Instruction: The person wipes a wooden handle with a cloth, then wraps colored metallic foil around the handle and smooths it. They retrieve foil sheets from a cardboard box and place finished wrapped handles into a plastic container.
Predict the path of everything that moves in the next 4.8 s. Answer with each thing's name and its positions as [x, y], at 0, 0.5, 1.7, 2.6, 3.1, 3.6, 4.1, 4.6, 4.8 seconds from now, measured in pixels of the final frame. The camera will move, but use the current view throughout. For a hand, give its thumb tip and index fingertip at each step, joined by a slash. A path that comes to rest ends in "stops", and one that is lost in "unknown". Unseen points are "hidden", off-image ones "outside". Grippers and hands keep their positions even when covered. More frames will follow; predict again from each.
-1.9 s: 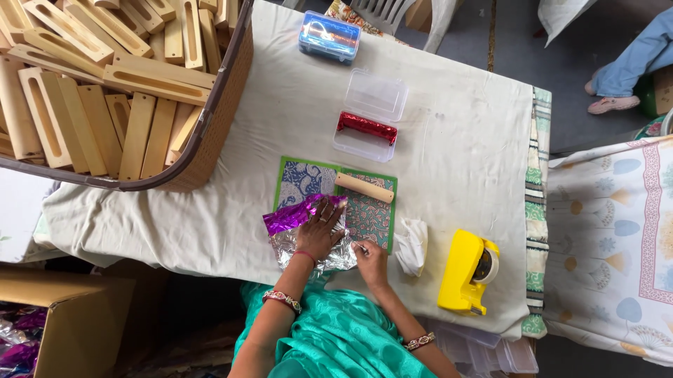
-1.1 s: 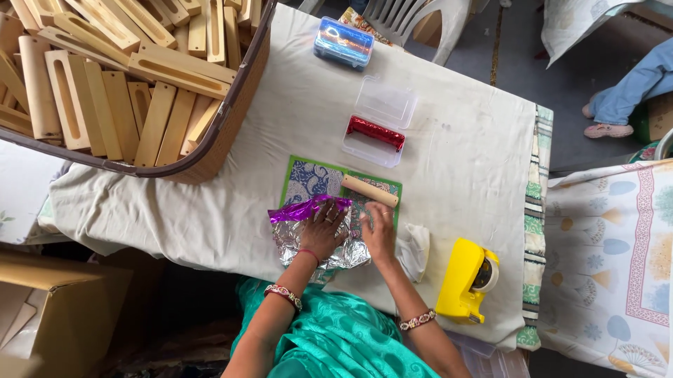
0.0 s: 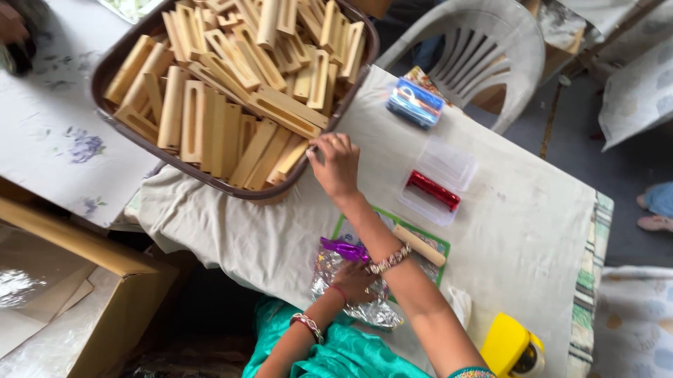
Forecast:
purple and silver foil sheet: [350, 281] [351, 281] [349, 278] [361, 267] stops
rounded wooden handle: [420, 246] [420, 246] [420, 246] [416, 241] [415, 240] [368, 240] [358, 240] stops
slotted wooden handle: [285, 116] [284, 111] [236, 227] stops
left hand: [376, 298]/[379, 269] [370, 298]/[385, 270] [370, 298]/[382, 271] [364, 286]/[375, 243] [365, 287]/[375, 243] [352, 272]/[350, 244] [343, 249]/[344, 231] [345, 245]/[346, 230] [345, 242]/[344, 227]
right hand: [309, 153]/[312, 142] [290, 140]/[298, 130] [379, 271]/[395, 254] [415, 251]/[423, 233] [409, 255]/[419, 239] [373, 255]/[375, 236] [370, 255]/[367, 236] [374, 244]/[387, 221] [376, 247]/[380, 232]

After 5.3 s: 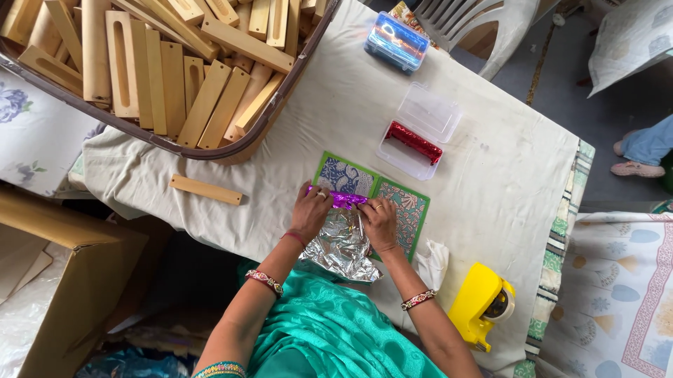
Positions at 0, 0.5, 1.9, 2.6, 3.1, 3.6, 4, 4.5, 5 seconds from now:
purple and silver foil sheet: [341, 231] [342, 229] [347, 229] [351, 229] [351, 228] [350, 231] [343, 225] [353, 221] [359, 222]
left hand: [324, 205]/[330, 200] [322, 218]/[329, 203] [333, 203]/[338, 192] [336, 211]/[337, 199] [344, 209]/[340, 189] [339, 213]/[342, 206] [338, 267]/[345, 256] [352, 224]/[352, 211] [354, 210]/[361, 197]
right hand: [357, 211]/[360, 205] [359, 215]/[363, 202] [367, 212]/[368, 199] [367, 214]/[370, 198] [368, 216]/[369, 200] [365, 221]/[365, 205] [366, 218]/[366, 199] [369, 216]/[372, 200] [395, 221]/[398, 224]

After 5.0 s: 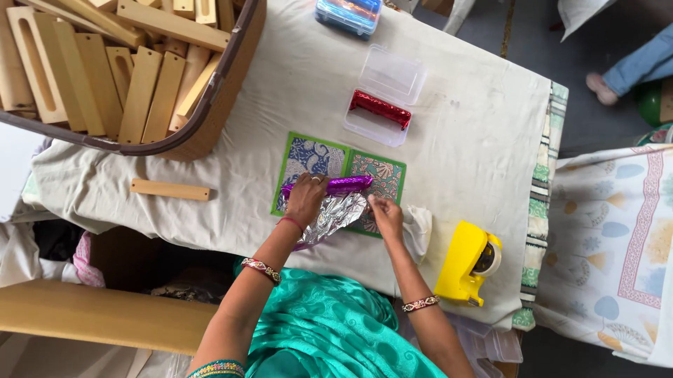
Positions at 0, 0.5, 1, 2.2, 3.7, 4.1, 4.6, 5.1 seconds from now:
left hand: [324, 192]/[329, 178] [321, 191]/[330, 179] [324, 198]/[331, 185] [320, 243]/[329, 224] [317, 194]/[325, 184] [322, 192]/[318, 181] [310, 201]/[309, 186] [317, 195]/[310, 179]
right hand: [370, 197]/[374, 200] [371, 213]/[373, 217] [372, 202]/[375, 202] [350, 199]/[339, 186] [349, 195]/[345, 180] [350, 196]/[351, 182] [348, 201]/[349, 187] [349, 208]/[351, 195]

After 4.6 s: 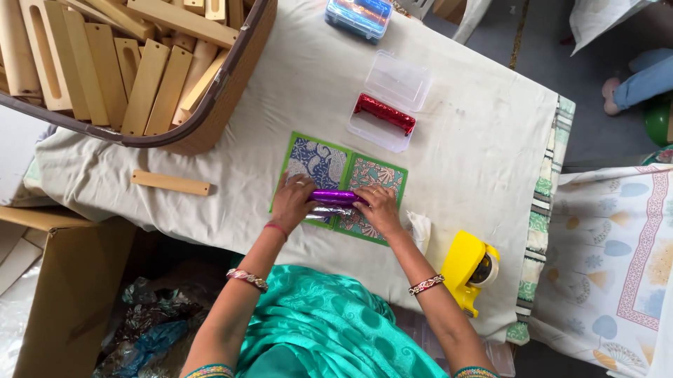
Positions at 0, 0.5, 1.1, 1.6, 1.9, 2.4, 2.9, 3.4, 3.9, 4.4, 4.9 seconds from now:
purple and silver foil sheet: [332, 201] [335, 203] [345, 206] [341, 209] [338, 214] [332, 209] [333, 205] [344, 205] [343, 207] [344, 180] [337, 174]
left hand: [316, 203]/[316, 188] [322, 198]/[317, 181] [323, 213]/[324, 202] [321, 215]/[319, 203] [321, 221]/[319, 208] [294, 211]/[285, 209] [332, 238]/[341, 223] [337, 203]/[332, 196] [330, 212]/[335, 197] [351, 188]/[347, 170] [309, 173]/[325, 158]
right hand: [353, 205]/[355, 192] [354, 212]/[356, 199] [371, 209]/[374, 192] [363, 220]/[365, 204] [357, 226]/[359, 203] [358, 223]/[360, 205] [359, 221]/[358, 202] [357, 223]/[361, 204] [352, 220]/[357, 203] [354, 191]/[357, 176] [352, 188]/[355, 174]

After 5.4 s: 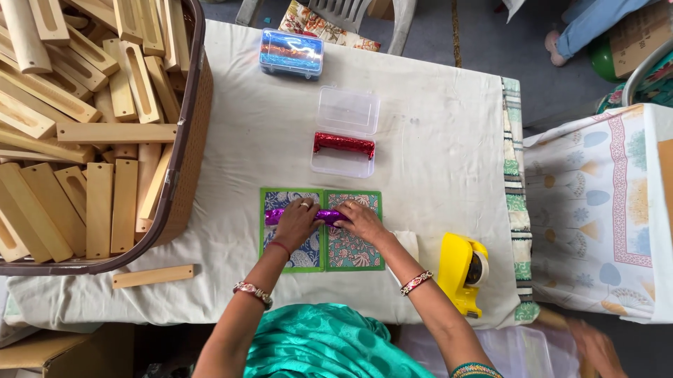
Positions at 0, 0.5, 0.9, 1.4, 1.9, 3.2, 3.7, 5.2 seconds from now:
purple and silver foil sheet: [319, 216] [319, 216] [319, 218] [307, 221] [314, 217] [341, 152] stops
left hand: [324, 222]/[317, 207] [317, 224]/[315, 207] [317, 228]/[317, 207] [267, 219]/[267, 203] [283, 214]/[287, 212] [316, 143]/[313, 150] [312, 145]/[313, 152] [312, 153]/[315, 143]
right hand: [333, 224]/[334, 208] [344, 221]/[339, 203] [337, 223]/[338, 207] [342, 228]/[340, 213] [340, 227]/[339, 214] [363, 164]/[364, 153] [359, 164]/[361, 153] [369, 166]/[378, 152]

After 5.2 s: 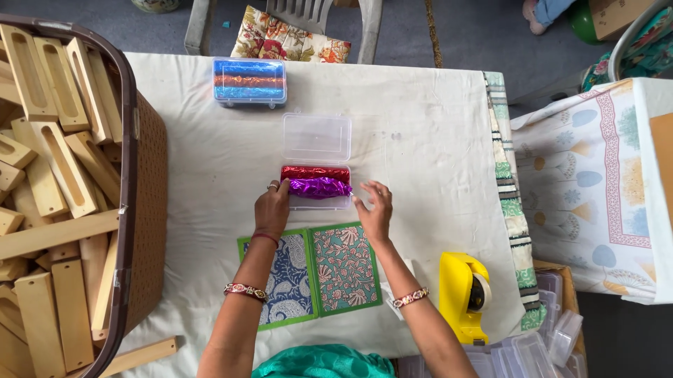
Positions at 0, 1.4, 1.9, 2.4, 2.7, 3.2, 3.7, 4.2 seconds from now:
left hand: [283, 191]/[286, 179] [297, 198]/[291, 180] [295, 197]/[297, 180] stops
right hand: [350, 200]/[358, 184] [336, 200]/[341, 184] [340, 199]/[344, 182] [350, 185]/[350, 182] [353, 189]/[351, 184] [334, 200]/[336, 182] [328, 204]/[333, 176] [327, 194]/[324, 165]

